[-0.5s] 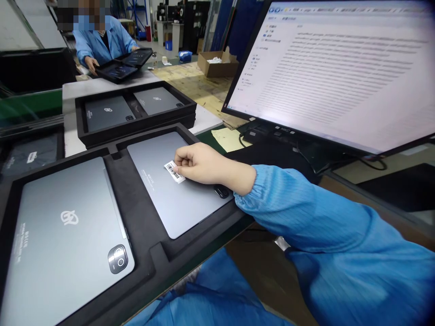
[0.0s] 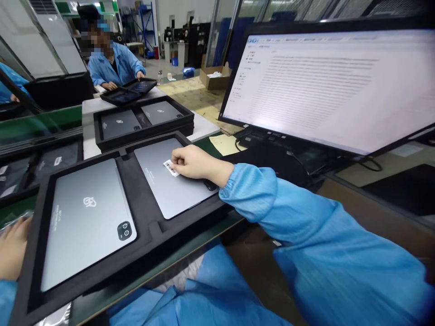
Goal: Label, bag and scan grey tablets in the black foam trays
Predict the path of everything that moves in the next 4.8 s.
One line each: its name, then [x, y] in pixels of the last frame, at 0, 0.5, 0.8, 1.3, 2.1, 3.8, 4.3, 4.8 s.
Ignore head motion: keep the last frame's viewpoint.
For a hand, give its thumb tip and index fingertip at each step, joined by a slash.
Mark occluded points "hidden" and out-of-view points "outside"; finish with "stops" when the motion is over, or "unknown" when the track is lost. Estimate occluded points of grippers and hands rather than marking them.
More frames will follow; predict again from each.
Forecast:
white barcode label: [171, 168] [174, 158] [186, 143] [193, 138] hidden hidden hidden hidden
grey tablet: [171, 177] [171, 177] [171, 177] [168, 170] [169, 164] [162, 131] [159, 119] [158, 112]
black foam tray with tablets: [136, 195] [136, 195] [136, 195] [136, 195] [136, 195] [117, 146] [128, 128] [135, 116]
right hand: [173, 166]/[176, 168] [177, 156]/[177, 158] [186, 143]/[187, 147] [194, 135]/[198, 140] [179, 155]/[186, 157] [207, 136]/[203, 130] unknown

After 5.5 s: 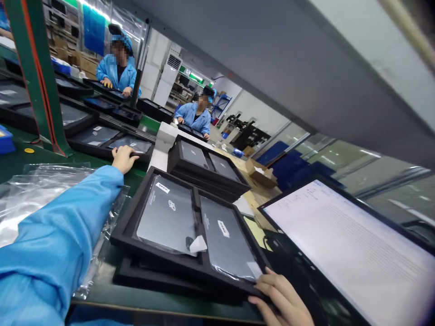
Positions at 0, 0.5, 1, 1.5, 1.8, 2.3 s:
black foam tray with tablets: [113, 142] [121, 116] [149, 198] [154, 189] [197, 209] [195, 229]
left hand: [136, 157]/[135, 155] [115, 109]/[113, 107] [181, 210]/[165, 200] [121, 151]/[118, 147] [141, 160]/[143, 143] [161, 164]/[160, 165]
right hand: [247, 289]/[247, 287] [230, 265]/[227, 252] [203, 229]/[204, 227] [225, 232]/[232, 212] [261, 237]/[258, 225] [246, 248]/[249, 240]

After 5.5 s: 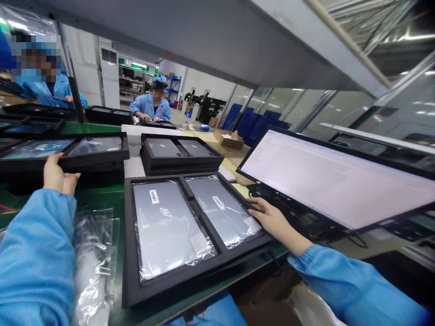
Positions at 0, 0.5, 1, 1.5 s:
black foam tray with tablets: [69, 149] [101, 125] [273, 232] [395, 289]
clear plastic bag: [39, 149] [69, 119] [195, 193] [237, 238]
left hand: [63, 154]/[64, 157] [85, 139]/[87, 136] [217, 253]/[210, 249] outside/[208, 262]
right hand: [247, 210]/[244, 202] [247, 208]/[243, 201] [279, 198]/[258, 199] [327, 216]/[283, 210]

